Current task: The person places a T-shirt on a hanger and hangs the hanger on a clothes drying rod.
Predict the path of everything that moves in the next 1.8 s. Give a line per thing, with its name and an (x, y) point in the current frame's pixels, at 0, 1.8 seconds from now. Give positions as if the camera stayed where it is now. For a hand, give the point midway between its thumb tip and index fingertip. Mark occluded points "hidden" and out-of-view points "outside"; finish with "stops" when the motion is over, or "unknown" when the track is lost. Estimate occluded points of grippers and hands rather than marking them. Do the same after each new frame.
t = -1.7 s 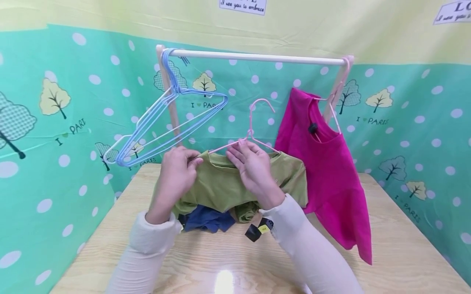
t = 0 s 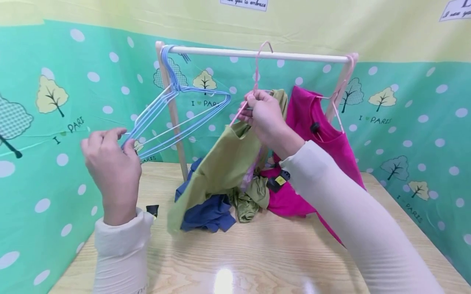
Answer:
olive green T-shirt: (227, 159) (309, 166)
pink wire hanger: (255, 92) (339, 85)
right hand: (244, 95) (334, 95)

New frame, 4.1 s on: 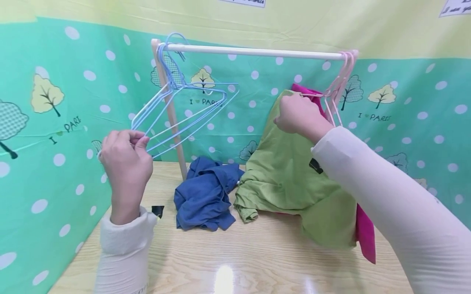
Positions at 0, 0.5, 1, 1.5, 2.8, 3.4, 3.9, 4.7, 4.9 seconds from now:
light blue wire hanger: (182, 110) (184, 101) (191, 120) (196, 129) (198, 141) (195, 150) (197, 150) stops
left hand: (139, 137) (137, 137) (141, 148) (145, 152) (146, 159) (136, 164) (134, 166) (133, 168) (131, 170)
right hand: (280, 120) (265, 134) (244, 158) (226, 178) (240, 195) (229, 172) (243, 162) (251, 152) (251, 151)

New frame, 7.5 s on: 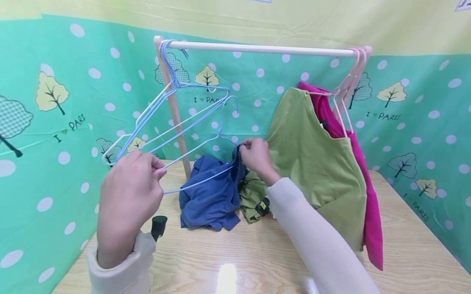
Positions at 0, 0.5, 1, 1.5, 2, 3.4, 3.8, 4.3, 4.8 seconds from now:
light blue wire hanger: (212, 155) (209, 153) (207, 153) (212, 149) (210, 147) (215, 148) (218, 147) (220, 145) (221, 144)
left hand: (156, 172) (147, 170) (141, 169) (149, 165) (145, 163) (152, 162) (154, 160) (161, 160) (161, 156)
right hand: (238, 145) (239, 152) (241, 148) (240, 138) (245, 139) (238, 136) (240, 134) (234, 128) (230, 127)

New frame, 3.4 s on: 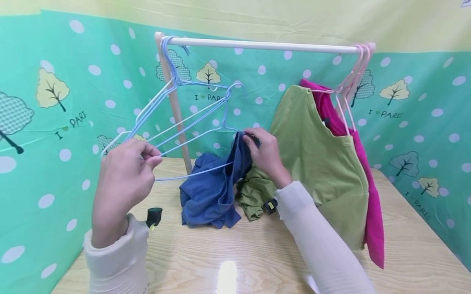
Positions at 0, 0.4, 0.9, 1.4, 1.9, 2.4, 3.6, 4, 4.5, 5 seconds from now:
light blue wire hanger: (216, 146) (219, 144) (222, 142) (222, 141) (224, 139) (225, 139) (234, 131) (240, 126) (251, 125) (253, 127)
dark blue T-shirt: (213, 188) (214, 187) (214, 186) (214, 185) (216, 185) (223, 186) (225, 180) (217, 179) (210, 174) (207, 174)
left hand: (153, 160) (155, 158) (162, 158) (162, 154) (197, 158) (223, 166) (216, 188) (196, 174) (172, 154) (160, 143)
right hand: (240, 134) (241, 132) (236, 126) (232, 125) (235, 123) (235, 122) (249, 119) (254, 120) (263, 124) (266, 129)

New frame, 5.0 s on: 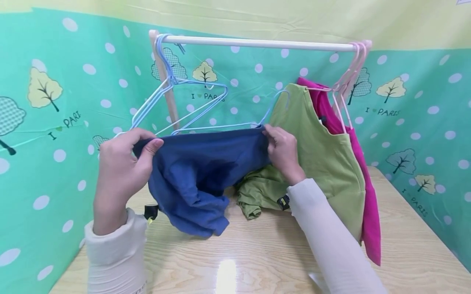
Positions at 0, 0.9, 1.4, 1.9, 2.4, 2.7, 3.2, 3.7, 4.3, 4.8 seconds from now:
light blue wire hanger: (250, 126) (255, 135) (252, 140) (248, 146) (251, 146) (252, 145) (253, 144) (252, 145) (250, 145) (247, 145)
dark blue T-shirt: (204, 173) (207, 179) (209, 186) (210, 188) (209, 186) (210, 186) (208, 185) (203, 180) (204, 185) (207, 183)
left hand: (156, 143) (176, 149) (186, 163) (195, 165) (184, 150) (188, 158) (179, 159) (163, 146) (179, 157) (186, 149)
right hand: (263, 128) (266, 136) (261, 139) (255, 146) (258, 146) (260, 145) (261, 145) (259, 147) (258, 147) (254, 146)

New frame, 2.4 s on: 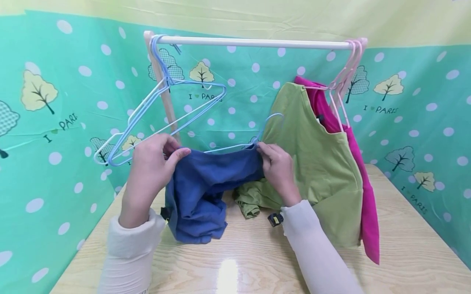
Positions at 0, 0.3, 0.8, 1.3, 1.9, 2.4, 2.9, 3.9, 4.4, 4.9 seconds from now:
light blue wire hanger: (248, 145) (249, 145) (250, 144) (249, 145) (247, 144) (244, 144) (248, 141) (243, 145) (240, 143) (232, 134)
dark blue T-shirt: (207, 186) (207, 187) (205, 186) (201, 181) (201, 186) (204, 184) (204, 179) (205, 180) (204, 178) (204, 174)
left hand: (181, 151) (185, 159) (176, 160) (159, 147) (175, 157) (183, 150) (179, 144) (184, 148) (190, 146) (175, 140)

